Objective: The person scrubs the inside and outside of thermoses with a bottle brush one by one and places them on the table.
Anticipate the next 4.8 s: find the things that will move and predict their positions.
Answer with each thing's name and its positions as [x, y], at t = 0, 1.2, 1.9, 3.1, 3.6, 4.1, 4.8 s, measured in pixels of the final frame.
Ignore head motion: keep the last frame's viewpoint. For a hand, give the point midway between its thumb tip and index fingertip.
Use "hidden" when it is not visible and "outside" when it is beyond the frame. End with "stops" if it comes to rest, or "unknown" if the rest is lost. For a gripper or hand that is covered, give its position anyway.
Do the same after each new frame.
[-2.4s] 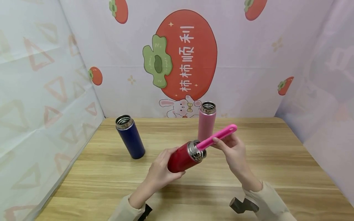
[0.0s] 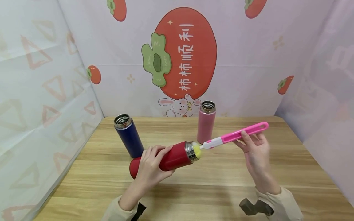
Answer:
red thermos: [166, 159] [172, 157] [171, 157] [167, 158] [169, 157] [176, 157] [176, 156]
pink-handled sponge bottle brush: [222, 140] [202, 147] [213, 143] [229, 137] [225, 138] [204, 145] [205, 145]
left hand: [173, 159] [179, 158] [176, 159] [174, 159] [176, 158] [183, 158] [182, 158]
right hand: [246, 131] [221, 143] [237, 134] [256, 127] [250, 128] [223, 139] [227, 136]

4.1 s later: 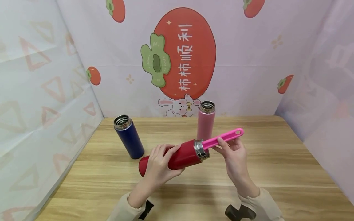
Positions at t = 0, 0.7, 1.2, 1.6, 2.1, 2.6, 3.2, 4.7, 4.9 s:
pink-handled sponge bottle brush: [204, 145] [204, 145] [218, 141] [226, 139] [233, 138] [234, 138] [224, 141] [206, 148] [209, 148]
right hand: [223, 139] [226, 136] [241, 131] [251, 128] [259, 127] [260, 127] [248, 130] [228, 140] [232, 138]

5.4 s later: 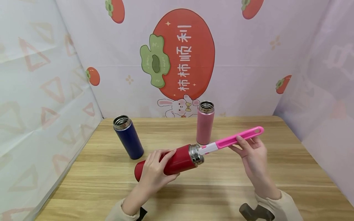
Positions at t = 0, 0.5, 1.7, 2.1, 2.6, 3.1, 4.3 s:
red thermos: [171, 162] [171, 163] [167, 163] [165, 163] [161, 162] [162, 163] [165, 164]
pink-handled sponge bottle brush: [217, 145] [222, 144] [235, 141] [242, 139] [255, 134] [246, 131] [237, 126]
left hand: [177, 163] [176, 164] [173, 164] [172, 165] [166, 163] [168, 163] [171, 164]
right hand: [242, 136] [247, 135] [264, 131] [271, 128] [287, 125] [276, 122] [269, 115]

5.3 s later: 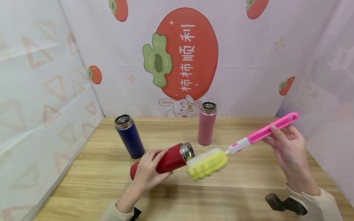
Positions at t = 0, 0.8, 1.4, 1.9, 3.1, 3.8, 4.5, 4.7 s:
red thermos: [165, 161] [167, 162] [167, 158] [168, 162] [178, 162] [177, 160] [175, 154] [175, 155]
pink-handled sponge bottle brush: [245, 142] [245, 137] [247, 132] [248, 131] [233, 119] [226, 128] [217, 153] [217, 152]
left hand: [170, 162] [170, 164] [168, 161] [168, 153] [172, 143] [169, 140] [165, 136] [164, 136]
right hand: [276, 125] [274, 123] [276, 121] [277, 119] [259, 107] [251, 115] [236, 129] [236, 128]

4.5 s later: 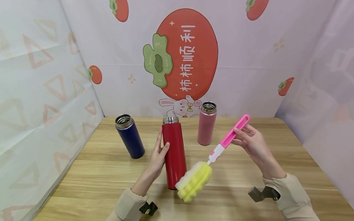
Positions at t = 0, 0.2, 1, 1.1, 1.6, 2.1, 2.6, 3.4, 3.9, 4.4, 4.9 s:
red thermos: [175, 154] [175, 154] [176, 163] [176, 163] [176, 164] [174, 165] [177, 164] [176, 157] [175, 156] [177, 160] [177, 164]
pink-handled sponge bottle brush: [217, 152] [217, 152] [224, 124] [225, 122] [227, 115] [228, 114] [230, 112] [222, 130] [218, 147] [222, 134] [229, 119]
left hand: [165, 136] [165, 136] [168, 143] [168, 143] [168, 144] [172, 147] [171, 149] [167, 142] [167, 141] [170, 144] [170, 147]
right hand: [236, 129] [236, 128] [248, 108] [249, 106] [254, 103] [257, 102] [259, 101] [246, 112] [237, 121] [244, 113] [255, 104]

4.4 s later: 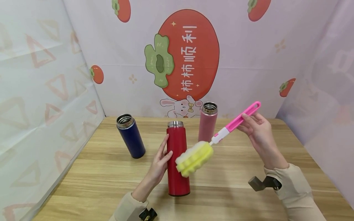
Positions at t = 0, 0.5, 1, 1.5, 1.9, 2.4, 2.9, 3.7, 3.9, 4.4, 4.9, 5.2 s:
red thermos: [178, 160] [178, 164] [176, 166] [176, 164] [178, 165] [179, 162] [178, 159] [178, 160] [178, 161] [178, 164] [178, 166] [176, 167]
pink-handled sponge bottle brush: [222, 134] [229, 119] [232, 117] [236, 115] [237, 114] [229, 128] [222, 144] [221, 145] [224, 137] [231, 122] [235, 117] [237, 116]
left hand: [170, 144] [171, 147] [176, 150] [174, 151] [174, 151] [172, 147] [171, 145] [171, 147] [171, 147] [172, 149] [173, 151] [175, 152]
right hand: [245, 113] [256, 105] [260, 104] [266, 103] [268, 102] [256, 111] [244, 121] [242, 121] [248, 115] [257, 106] [264, 103] [267, 104]

